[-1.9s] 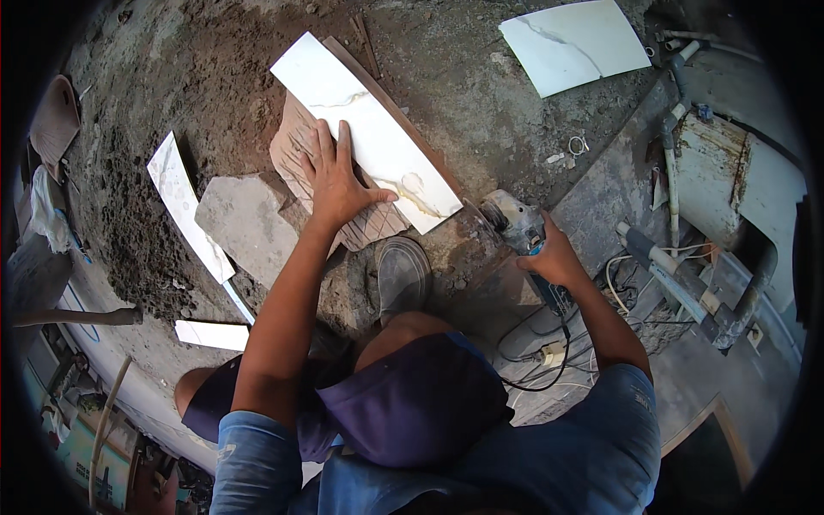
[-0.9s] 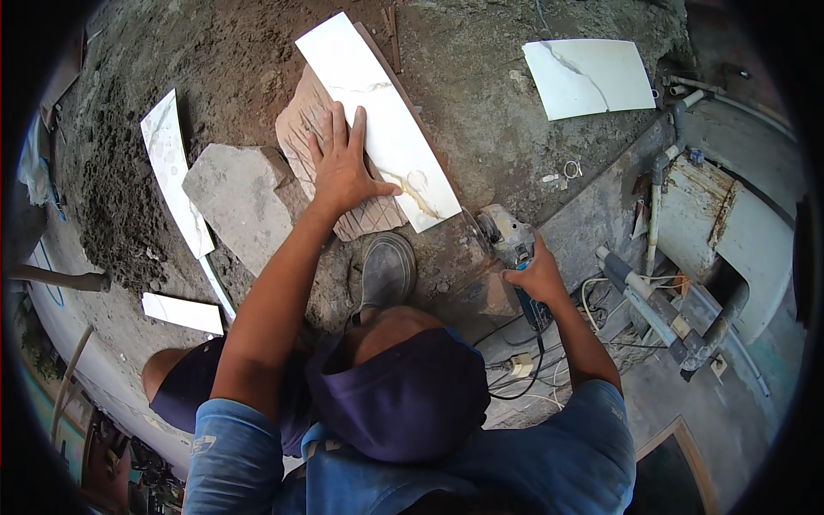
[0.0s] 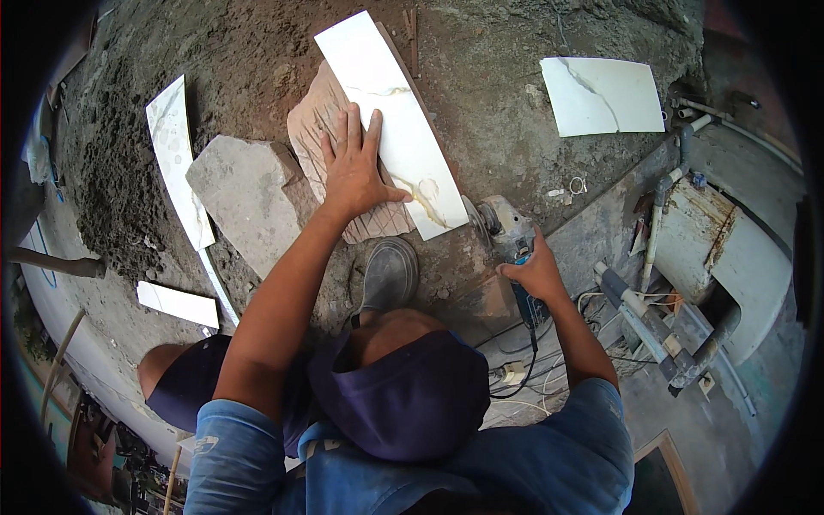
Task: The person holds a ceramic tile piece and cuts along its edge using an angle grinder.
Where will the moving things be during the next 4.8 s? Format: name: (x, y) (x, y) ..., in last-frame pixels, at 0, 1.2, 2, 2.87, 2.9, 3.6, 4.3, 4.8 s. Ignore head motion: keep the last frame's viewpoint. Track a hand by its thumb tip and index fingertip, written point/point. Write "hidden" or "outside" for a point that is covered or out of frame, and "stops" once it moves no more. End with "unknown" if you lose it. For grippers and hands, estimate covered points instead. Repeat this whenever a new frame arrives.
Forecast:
blue angle grinder: (518, 256) (514, 222) (506, 186) (492, 146) (491, 145) (475, 112) (506, 106) (538, 213)
right hand: (503, 269)/(531, 222) (494, 236)/(516, 192) (483, 201)/(504, 157) (468, 163)/(492, 126) (467, 161)/(491, 124) (452, 125)/(476, 89) (484, 110)/(508, 87) (526, 206)/(544, 186)

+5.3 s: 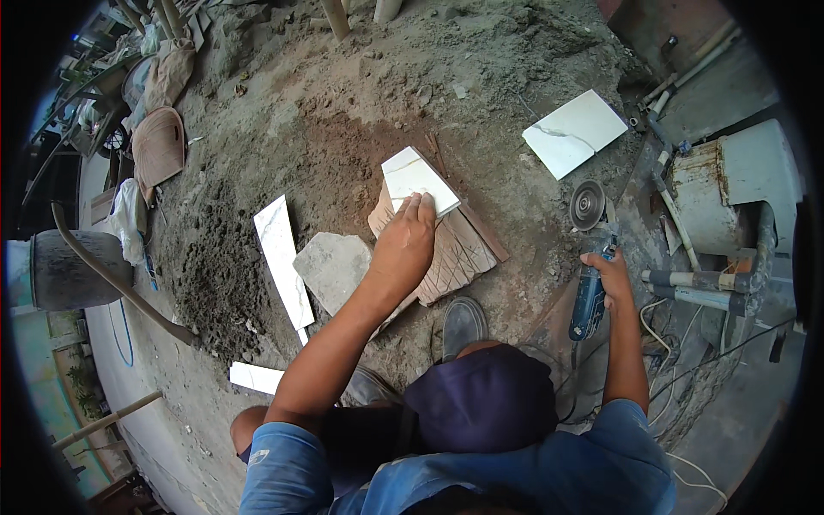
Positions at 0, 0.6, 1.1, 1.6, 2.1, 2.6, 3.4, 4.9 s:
blue angle grinder: (594, 261) (589, 280) (591, 278) (588, 280) (589, 277) (575, 261) (532, 217) hidden
long white tile with gold veins: (418, 184) (415, 178) (414, 179) (414, 179) (427, 192) (433, 210) (433, 211) (259, 362)
left hand: (422, 224)/(426, 198) (415, 214)/(419, 197) (416, 214)/(419, 197) (416, 214)/(421, 197) (441, 238)/(445, 218) (474, 283)/(473, 260) (555, 278)/(531, 262) (276, 360)/(249, 351)
right hand: (585, 258)/(594, 243) (578, 280)/(588, 262) (580, 277)/(589, 260) (577, 278)/(586, 260) (577, 278)/(585, 259) (590, 232)/(570, 244) (517, 231)/(526, 218) (498, 218)/(520, 193)

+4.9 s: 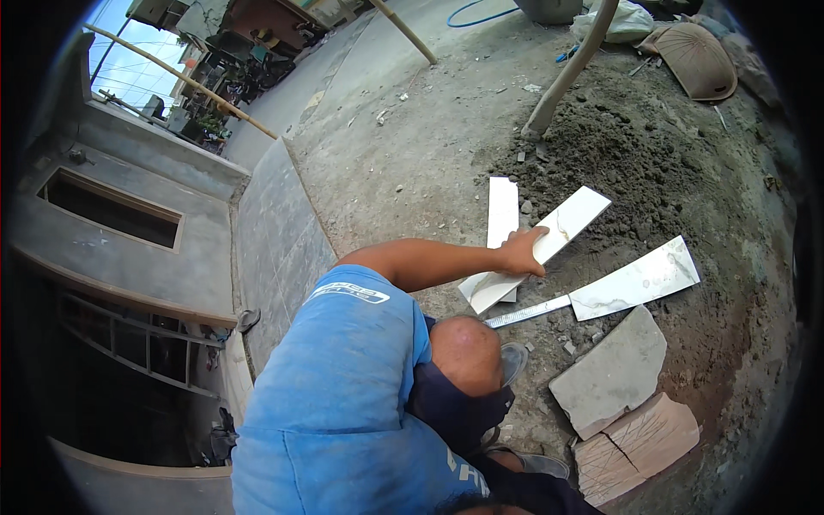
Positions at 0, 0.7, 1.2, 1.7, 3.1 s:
long white tile with gold veins: (537, 248) (502, 245) (504, 246) (497, 233) (169, 49)
left hand: (541, 275)/(545, 231) (523, 256)/(497, 232) (520, 257)/(492, 229) (507, 219)/(495, 220) (206, 64)/(225, 55)
right hand: (617, 497)/outside (628, 480)/(641, 498) (624, 491)/(635, 509) (618, 509)/outside (138, 38)/(154, 29)

